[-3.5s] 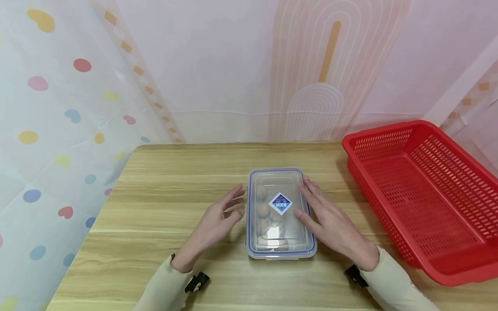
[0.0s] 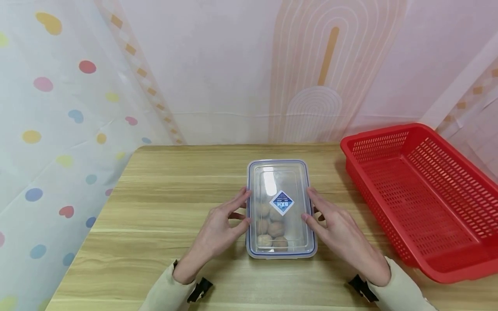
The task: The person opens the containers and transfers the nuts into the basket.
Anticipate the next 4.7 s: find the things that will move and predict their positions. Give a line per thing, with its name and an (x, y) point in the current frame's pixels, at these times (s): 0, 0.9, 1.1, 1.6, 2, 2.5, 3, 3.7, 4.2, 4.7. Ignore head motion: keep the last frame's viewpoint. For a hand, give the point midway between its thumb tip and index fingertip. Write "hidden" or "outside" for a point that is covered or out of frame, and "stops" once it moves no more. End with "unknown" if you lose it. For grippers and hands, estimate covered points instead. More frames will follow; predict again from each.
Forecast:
clear plastic lid with blue seal: (280, 207) (280, 190) (279, 184) (280, 177) (280, 180) (281, 188) (280, 186) (276, 184) (260, 187) (240, 189)
left hand: (239, 205) (235, 191) (234, 185) (236, 181) (238, 185) (238, 186) (233, 187) (230, 188) (215, 190) (193, 190)
right hand: (293, 201) (298, 192) (301, 187) (304, 180) (301, 186) (301, 187) (303, 184) (296, 183) (281, 188) (261, 194)

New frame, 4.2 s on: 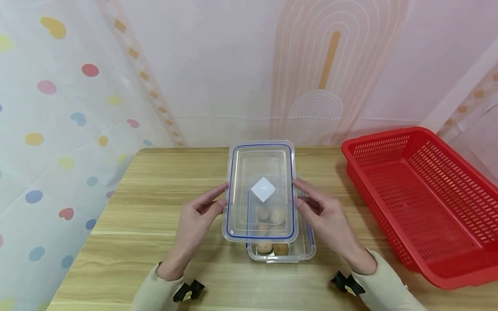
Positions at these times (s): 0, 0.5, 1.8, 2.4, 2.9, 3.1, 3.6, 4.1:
clear plastic lid with blue seal: (261, 190) (241, 193) (190, 209) (176, 215) (174, 220) (177, 219) (183, 222) (186, 225)
left hand: (215, 193) (194, 193) (147, 202) (137, 205) (136, 210) (137, 210) (145, 215) (149, 219)
right hand: (282, 192) (262, 197) (210, 213) (193, 217) (191, 223) (193, 223) (200, 223) (202, 225)

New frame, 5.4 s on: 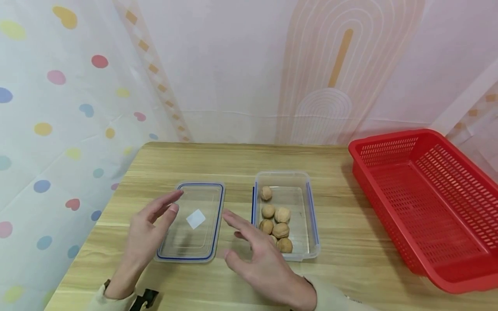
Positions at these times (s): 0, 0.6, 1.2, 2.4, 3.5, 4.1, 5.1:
left hand: (170, 197) (197, 202) (226, 209) (247, 205) (250, 207) (248, 204) (247, 203)
right hand: (212, 231) (248, 218) (267, 212) (265, 210) (268, 214) (267, 213) (276, 209)

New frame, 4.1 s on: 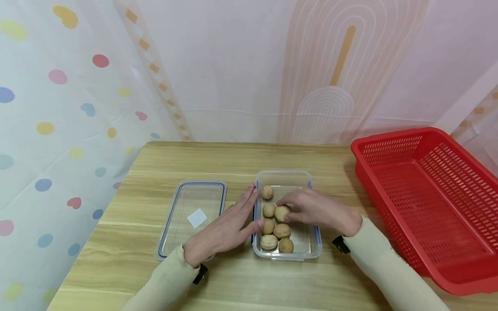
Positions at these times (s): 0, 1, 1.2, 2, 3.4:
pale walnut: (282, 213) (289, 208) (295, 207) (324, 206) (400, 183)
right hand: (269, 212) (277, 208) (283, 208) (312, 206) (389, 184)

